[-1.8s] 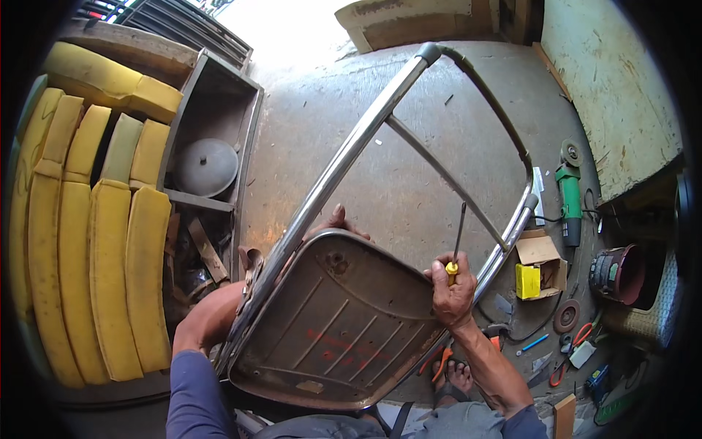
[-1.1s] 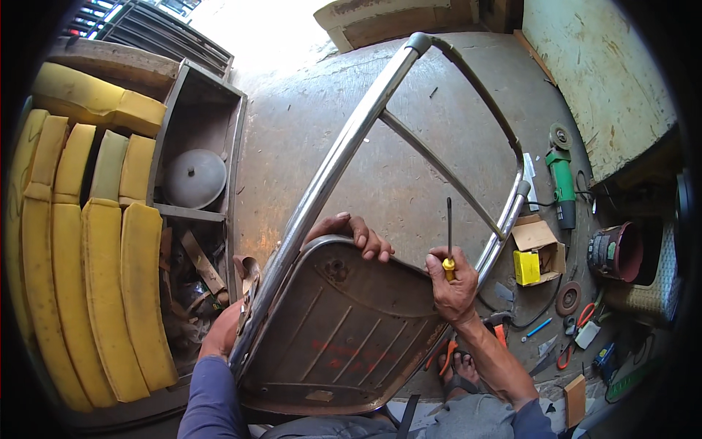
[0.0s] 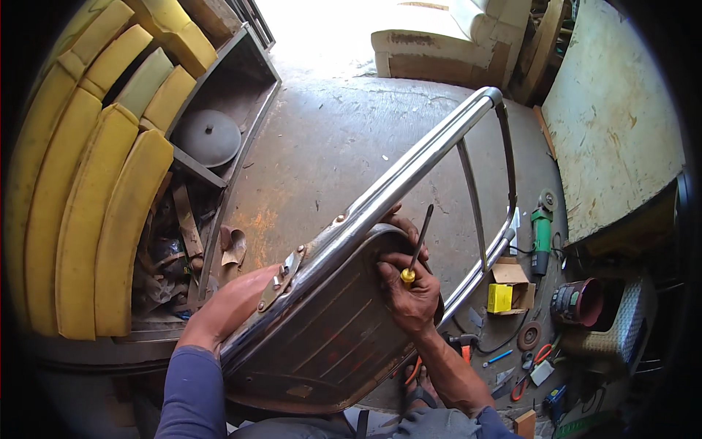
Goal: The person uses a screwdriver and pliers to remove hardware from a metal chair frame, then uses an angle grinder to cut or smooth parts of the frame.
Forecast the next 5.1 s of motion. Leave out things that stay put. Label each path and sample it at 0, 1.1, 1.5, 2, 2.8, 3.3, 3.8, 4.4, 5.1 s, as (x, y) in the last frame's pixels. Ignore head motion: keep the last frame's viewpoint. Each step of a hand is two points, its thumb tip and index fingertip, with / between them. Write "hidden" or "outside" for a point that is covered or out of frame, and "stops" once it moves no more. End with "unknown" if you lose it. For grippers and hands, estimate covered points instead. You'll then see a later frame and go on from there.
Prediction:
chrome folding chair with rusty seat: (371, 272) (373, 286) (385, 281) (387, 287) (390, 288) stops
yellow-handled screwdriver: (408, 274) (418, 267) (475, 368) (487, 344) (483, 338) (482, 337) (485, 337) (486, 339) (486, 330)
left hand: (269, 285)/(282, 270) (299, 293)/(318, 272) (379, 261)/(395, 252) (384, 259)/(398, 255) (390, 259)/(401, 258) (392, 260)/(400, 260) (398, 259)/(404, 261) (412, 259)/(414, 263) (419, 257)/(418, 265)
right hand: (388, 265)/(387, 259) (401, 274)/(413, 270) (469, 378)/(479, 348) (488, 360)/(497, 335) (498, 359)/(492, 330) (492, 359)/(492, 328) (495, 359)/(496, 329) (492, 355)/(497, 334) (499, 355)/(497, 330)

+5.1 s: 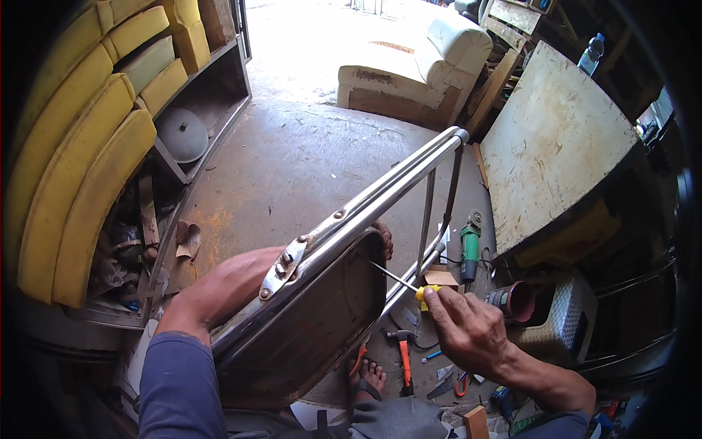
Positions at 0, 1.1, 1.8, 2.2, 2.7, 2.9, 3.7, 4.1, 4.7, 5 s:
chrome folding chair with rusty seat: (343, 277) (313, 270) (304, 290) (310, 280) (310, 280) (310, 280) (310, 280) (296, 286) (298, 291) (300, 291)
yellow-handled screwdriver: (423, 293) (414, 301) (409, 343) (425, 376) (432, 373) (428, 366) (393, 317) (349, 298) (367, 293) (359, 300)
left hand: (367, 242)/(365, 257) (279, 186)/(281, 216) (259, 223)/(251, 232) (356, 358)/(361, 344) (372, 373)/(370, 365) (382, 373)/(378, 367) (380, 346)/(383, 348) (358, 322)/(369, 309) (372, 337)/(369, 322) (372, 334)/(372, 320)
right hand: (437, 316)/(432, 292) (400, 300)/(402, 305) (397, 345)/(397, 347) (413, 372)/(414, 375) (424, 370)/(428, 370) (421, 366)/(424, 366) (384, 319)/(389, 320) (350, 302)/(355, 299) (358, 300)/(368, 296) (361, 304)/(364, 299)

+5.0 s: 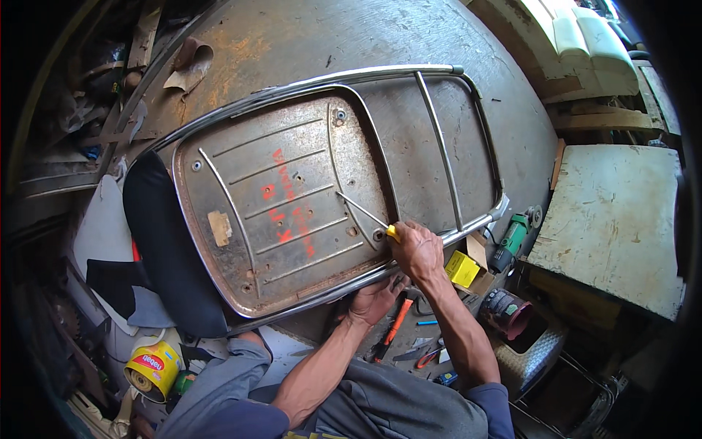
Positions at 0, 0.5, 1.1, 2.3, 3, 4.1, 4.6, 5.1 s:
yellow-handled screwdriver: (392, 230) (396, 235) (409, 227) (400, 231) (383, 239) (388, 239) (391, 240) (383, 247)
left hand: (385, 279)/(390, 258) (379, 267)/(393, 251) (367, 252)/(393, 239) (372, 253)/(393, 242) (374, 254)/(390, 246) (378, 252)/(398, 246) (378, 252)/(394, 244) (376, 254)/(392, 246)

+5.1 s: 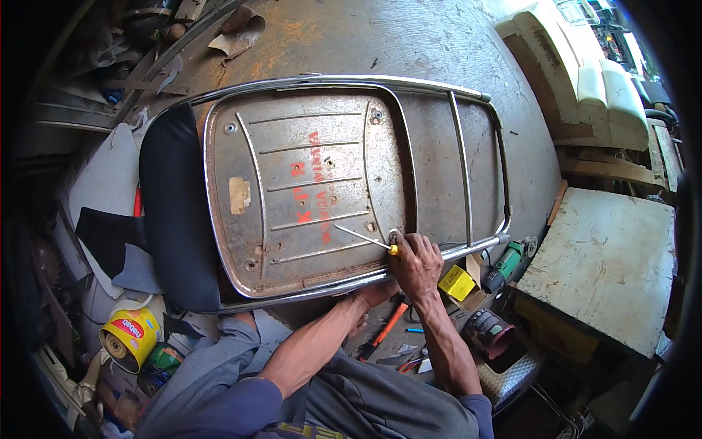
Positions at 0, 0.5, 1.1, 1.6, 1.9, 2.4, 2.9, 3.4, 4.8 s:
yellow-handled screwdriver: (393, 249) (393, 248) (393, 245) (422, 252) (443, 272) (436, 271) (440, 267) (441, 260) (429, 245)
right hand: (396, 251)/(400, 236) (399, 253)/(398, 237) (395, 252)/(400, 242) (418, 259)/(427, 240) (450, 288)/(450, 266) (448, 283)/(445, 271) (453, 278)/(451, 263) (453, 268)/(450, 252) (450, 258)/(447, 243)

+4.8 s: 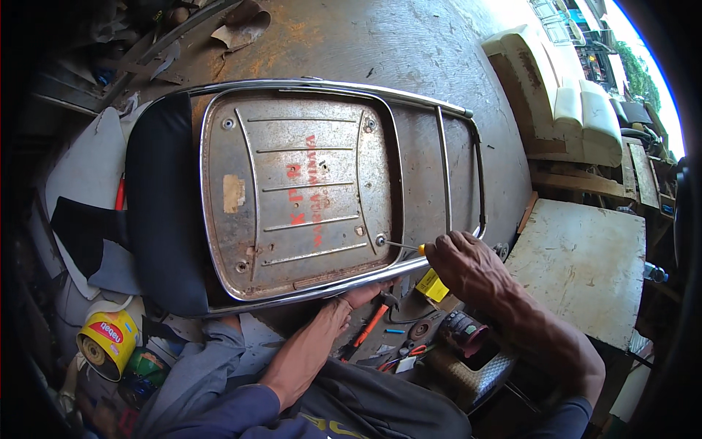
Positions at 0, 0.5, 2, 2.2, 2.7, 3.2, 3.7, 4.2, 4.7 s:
chrome folding chair with rusty seat: (335, 189) (342, 190) (338, 189) (328, 185) (328, 185) (346, 175) (331, 163) (335, 160) (369, 155)
yellow-handled screwdriver: (423, 249) (433, 257) (434, 258) (455, 270) (389, 328) stops
small metal screw: hidden hidden hidden hidden hidden hidden hidden (416, 314) (400, 289)
left hand: (365, 256)/(389, 256) (369, 259)/(391, 260) (360, 254)/(383, 253) (368, 284)/(390, 287) (215, 282)/(208, 275) (224, 219)/(230, 220) (212, 212)/(218, 214) (212, 197)/(216, 191) (254, 222)/(237, 208)
right hand: (437, 261)/(434, 248) (442, 260)/(439, 252) (449, 273)/(444, 255) (455, 288)/(460, 270) (380, 335)/(388, 331) (424, 313)/(426, 306) (426, 288)/(424, 287) (421, 312)/(418, 310) (396, 305)/(391, 298)

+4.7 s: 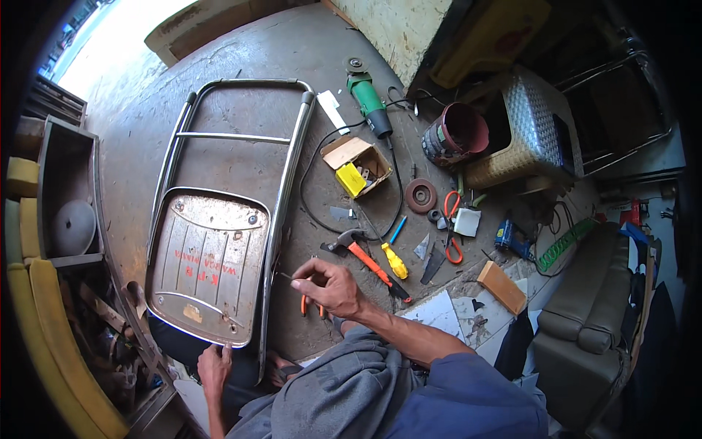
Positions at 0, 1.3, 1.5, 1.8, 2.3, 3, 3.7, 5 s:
orange-handled scissors: (451, 219) (451, 219) (451, 219) (451, 219) (451, 219) (451, 219) (449, 205) (449, 216)
small metal screw: (285, 275) hidden hidden hidden hidden (239, 326) hidden hidden
left hand: (229, 346)/(225, 348) (266, 330)/(266, 332) (263, 331)/(261, 333) (262, 330)/(261, 332) (265, 330)/(265, 332) (272, 334)/(271, 334) (361, 272)/(358, 262) (306, 269)/(302, 263)
right hand: (297, 286)/(296, 282) (457, 270)/(466, 254) (460, 270)/(465, 260) (463, 274)/(464, 269) (441, 264)/(442, 261) (426, 261)/(427, 258) (447, 190)/(449, 192) (363, 199)/(352, 189)

